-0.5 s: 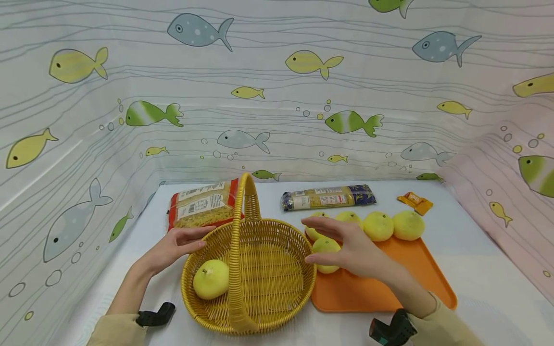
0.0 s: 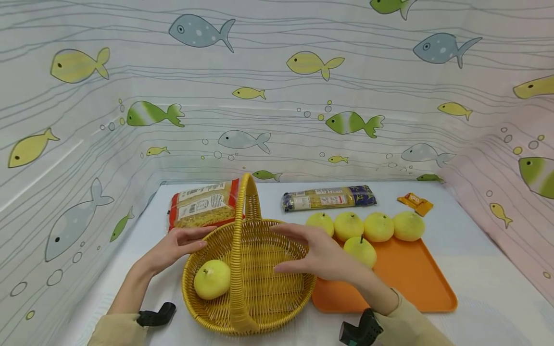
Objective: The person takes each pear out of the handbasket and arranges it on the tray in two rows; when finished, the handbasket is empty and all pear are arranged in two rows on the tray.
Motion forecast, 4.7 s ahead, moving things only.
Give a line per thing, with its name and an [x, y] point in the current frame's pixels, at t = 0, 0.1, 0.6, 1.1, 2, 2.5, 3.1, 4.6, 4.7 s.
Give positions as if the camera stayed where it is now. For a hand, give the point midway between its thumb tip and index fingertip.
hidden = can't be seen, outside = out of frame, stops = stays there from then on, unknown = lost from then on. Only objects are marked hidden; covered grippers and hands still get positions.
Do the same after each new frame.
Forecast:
yellow pear: [212, 280] [212, 280] [212, 280] [212, 280] [212, 281] [215, 296] [219, 302] [288, 238] [288, 237]
right hand: [267, 248] [262, 250] [238, 257] [224, 265] [206, 280] [205, 293] [208, 303] [277, 235] [279, 234]

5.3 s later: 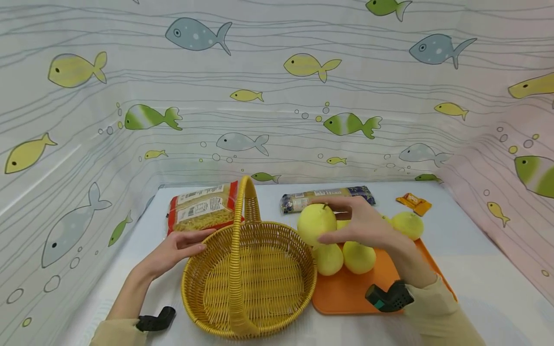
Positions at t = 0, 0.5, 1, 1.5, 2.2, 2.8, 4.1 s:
yellow pear: [317, 225] [351, 222] [379, 220] [395, 223] [397, 235] [395, 256] [393, 259]
right hand: [310, 221] [345, 217] [376, 215] [392, 218] [392, 232] [389, 252] [390, 256]

